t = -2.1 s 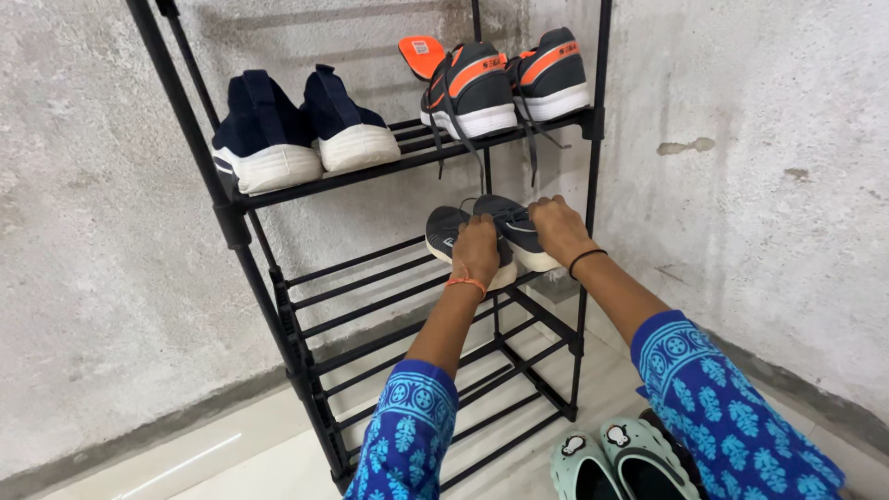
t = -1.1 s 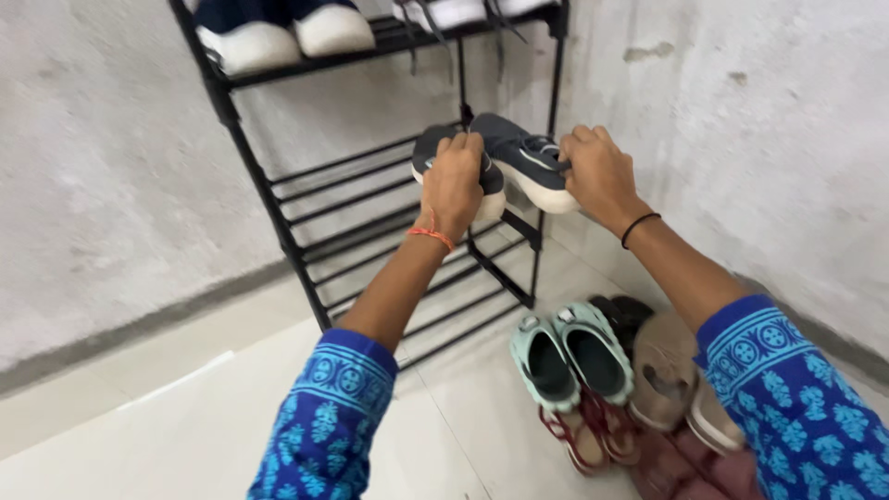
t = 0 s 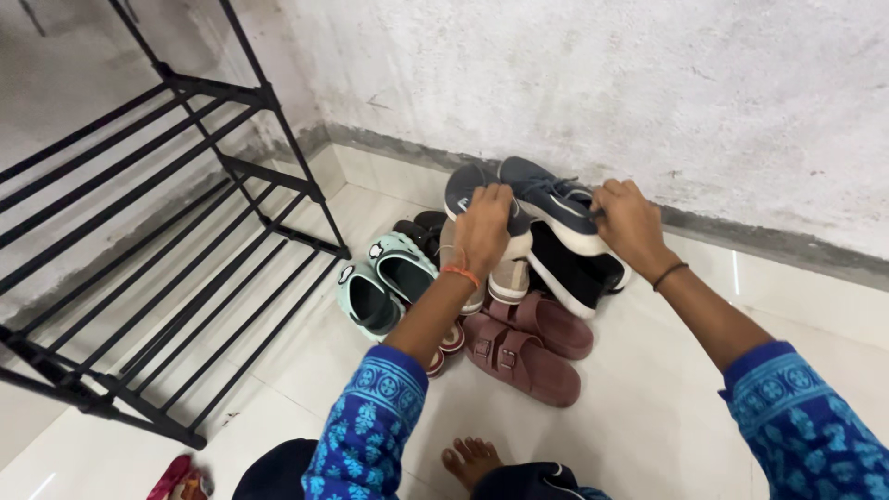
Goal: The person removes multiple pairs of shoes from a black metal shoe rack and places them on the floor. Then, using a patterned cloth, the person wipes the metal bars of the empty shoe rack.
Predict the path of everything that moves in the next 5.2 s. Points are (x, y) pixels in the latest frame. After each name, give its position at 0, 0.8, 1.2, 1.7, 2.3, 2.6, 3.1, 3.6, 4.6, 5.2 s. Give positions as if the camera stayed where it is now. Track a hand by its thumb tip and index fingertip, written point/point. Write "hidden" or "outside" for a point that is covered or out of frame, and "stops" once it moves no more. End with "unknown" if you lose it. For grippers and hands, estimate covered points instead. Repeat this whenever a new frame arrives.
dark grey lace-up sneaker with white logo: (483, 208) (512, 265) (585, 280) (641, 309) stops
dark grey lace-up sneaker with white logo: (553, 203) (576, 271) (640, 298) (679, 337) stops
left hand: (495, 217)/(507, 203) (540, 303)/(547, 294) (620, 340)/(626, 333) (646, 361)/(655, 358) (612, 337)/(632, 316) (584, 299)/(594, 266) (445, 252)/(442, 214) (226, 223)/(213, 176) outside outside
right hand: (601, 216)/(595, 210) (619, 315)/(619, 312) (676, 355)/(676, 355) (668, 385)/(669, 381) (647, 344)/(658, 326) (590, 299)/(602, 268) (454, 257)/(448, 221) (264, 226)/(239, 183) outside outside

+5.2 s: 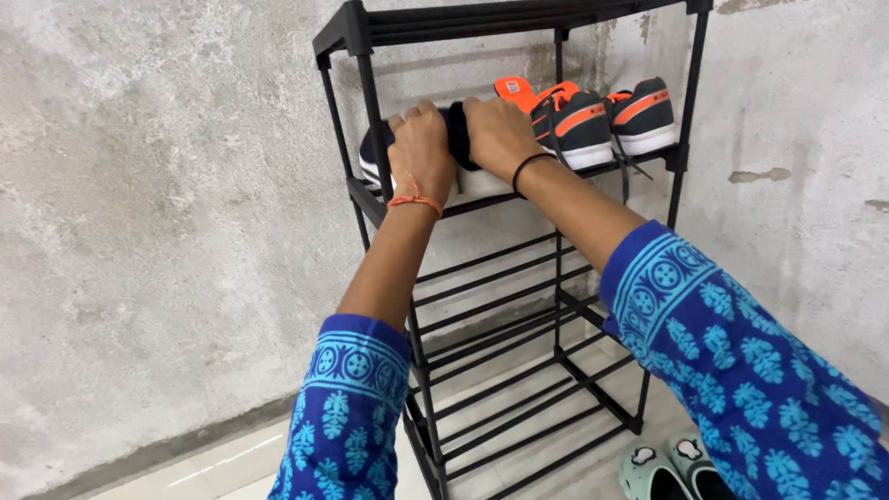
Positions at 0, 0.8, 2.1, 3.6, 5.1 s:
navy slip-on sneaker with white sole: (397, 153) (444, 127) (792, 337) (715, 449) (715, 459)
navy slip-on sneaker with white sole: (475, 146) (538, 135) outside (797, 471) (795, 469)
left hand: (431, 132)/(426, 116) (475, 139)/(480, 102) (795, 363)/(814, 319) outside/(737, 474) (622, 250)/(621, 198)
right hand: (473, 134)/(475, 119) (531, 152)/(538, 99) outside outside/(808, 478) (664, 258)/(667, 199)

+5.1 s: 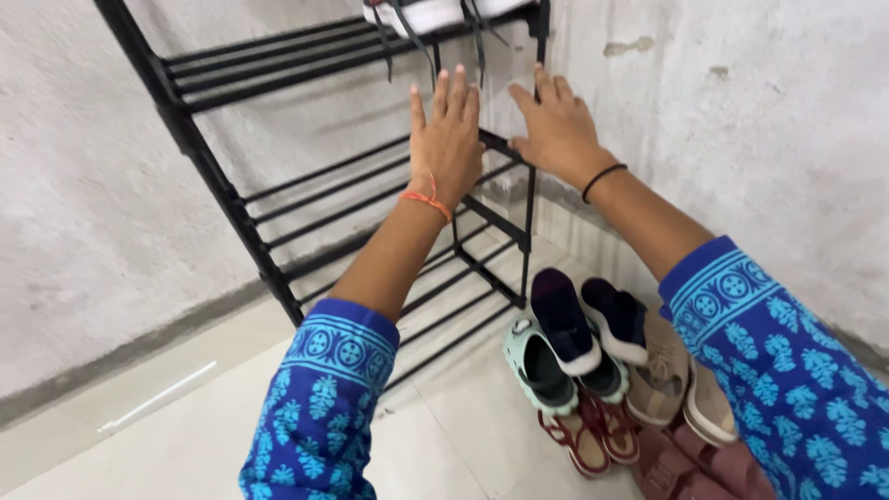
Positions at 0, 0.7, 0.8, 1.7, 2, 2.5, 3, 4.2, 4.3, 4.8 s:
grey and orange running shoe: (414, 14) (410, 18) (412, 17) (416, 24) (416, 3) (427, 20) (476, 35) (684, 275) (693, 285) (714, 376)
grey and orange running shoe: (493, 7) (471, 12) (471, 11) (479, 16) outside (509, 6) (588, 20) (783, 301) (790, 313) (795, 396)
left hand: (474, 144)/(469, 89) (429, 33)/outside (427, 26)/outside (433, 39)/outside (440, 28)/outside (451, 54)/outside (498, 96)/(499, 9) (695, 336)/(699, 282) (702, 349)/(709, 297) (758, 468)/(765, 428)
right hand: (513, 148)/(513, 88) (497, 19)/outside (497, 9)/outside outside (499, 6)/outside (540, 18)/outside (623, 50)/outside (812, 349)/(816, 305) (821, 364)/(821, 323) (833, 493)/(846, 463)

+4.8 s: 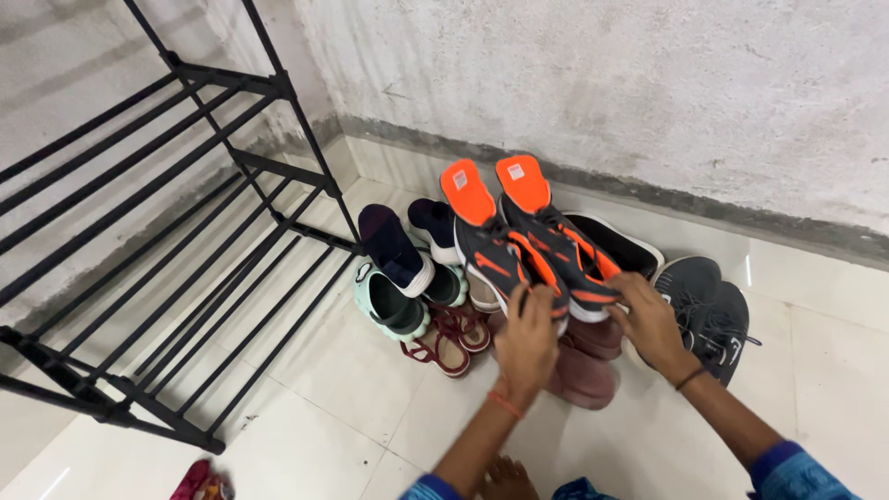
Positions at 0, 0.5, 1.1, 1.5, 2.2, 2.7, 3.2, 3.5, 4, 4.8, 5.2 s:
grey and orange running shoe: (503, 261) (519, 351) (532, 362) (528, 363) (511, 380) (511, 380) (511, 380) (511, 380) hidden hidden hidden
grey and orange running shoe: (563, 253) (558, 306) (558, 311) (546, 308) (570, 321) (570, 321) (570, 321) hidden hidden hidden hidden
red and orange patterned cloth: (203, 483) (203, 483) (203, 483) (203, 483) (203, 483) (203, 483) (203, 483) (203, 483) (203, 483) (214, 469) (199, 471)
left hand: (553, 317)/(549, 286) (583, 404)/(584, 380) (609, 410)/(598, 392) (593, 414)/(585, 394) (500, 323)/(506, 295) (412, 267)/(402, 228) (184, 299)/(177, 251) (106, 399)/(84, 353) (138, 485)/(116, 465) (237, 464)/(227, 481) (196, 458)/(195, 459)
right hand: (606, 309)/(609, 284) (627, 354)/(625, 344) (638, 358)/(615, 331) (598, 329)/(589, 304) (517, 291)/(515, 264) (419, 261)/(408, 230) (221, 292)/(192, 261) (132, 381)/(91, 375) (207, 432)/(201, 430) (230, 456)/(220, 456) (198, 433)/(204, 427)

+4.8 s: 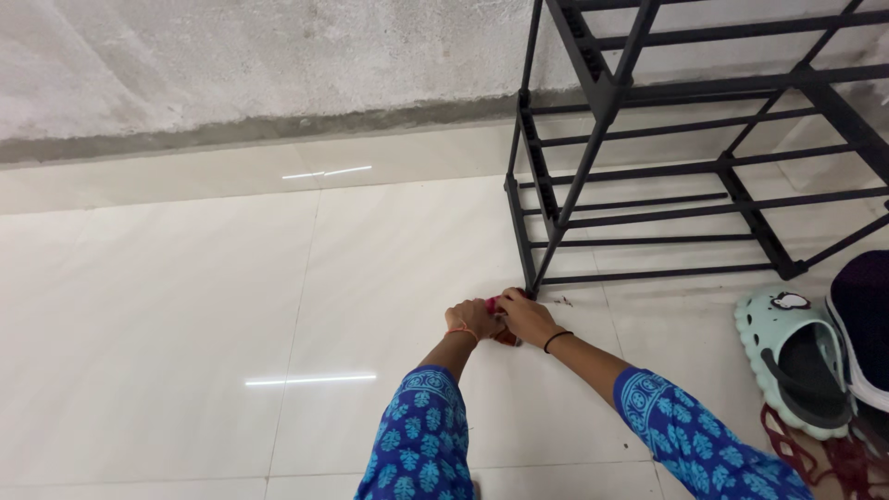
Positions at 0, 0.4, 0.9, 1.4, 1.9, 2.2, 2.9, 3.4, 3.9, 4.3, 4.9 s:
red and orange patterned cloth: (499, 318) (505, 318) (581, 260) (589, 184) (591, 177) (631, 170) outside outside hidden hidden hidden
left hand: (502, 325)/(483, 325) (489, 293)/(486, 292) (529, 231)/(514, 233) (561, 145)/(571, 131) (563, 152)/(571, 130) (631, 193)/(640, 134) outside outside unknown
right hand: (506, 316)/(498, 307) (522, 289)/(526, 288) (610, 236)/(614, 220) (605, 144)/(607, 139) (601, 147)/(602, 138) (666, 135)/(666, 127) outside outside unknown

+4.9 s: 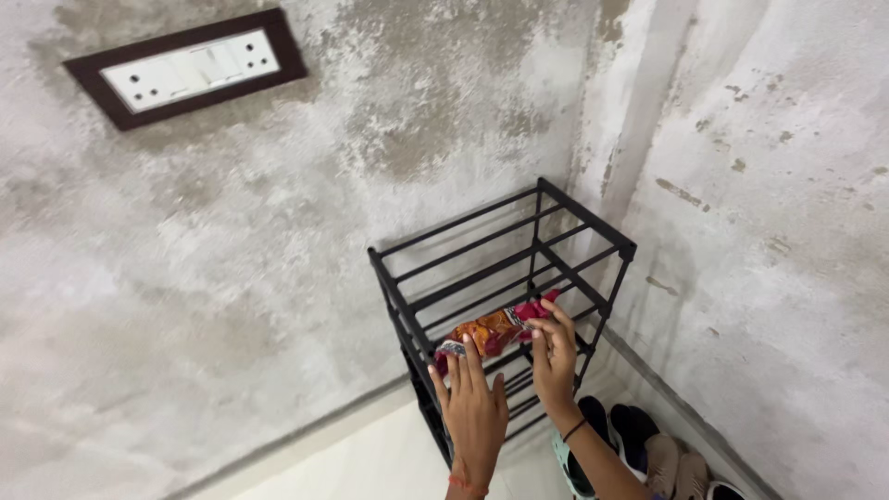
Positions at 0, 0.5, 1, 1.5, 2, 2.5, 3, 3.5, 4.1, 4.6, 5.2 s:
red and orange patterned cloth: (493, 331) (466, 341) (421, 321) (427, 326) (440, 326) (441, 326) (433, 326) (431, 323) (445, 320) (436, 332) (441, 314)
left hand: (499, 376)/(461, 341) (471, 371)/(433, 344) (427, 341)/(396, 314) (431, 345)/(419, 318) (419, 346)/(407, 315) (407, 354)/(395, 326) (403, 359)/(389, 331) (410, 353)/(399, 326) (416, 274)/(387, 240) (428, 273)/(413, 246) (427, 273)/(414, 246)
right hand: (535, 329)/(529, 321) (503, 335)/(498, 327) (448, 318)/(443, 313) (427, 354)/(431, 322) (427, 346)/(424, 316) (420, 327)/(421, 304) (429, 348)/(433, 310) (427, 346)/(424, 315) (430, 333)/(429, 302) (437, 348)/(433, 313) (424, 324)/(422, 287)

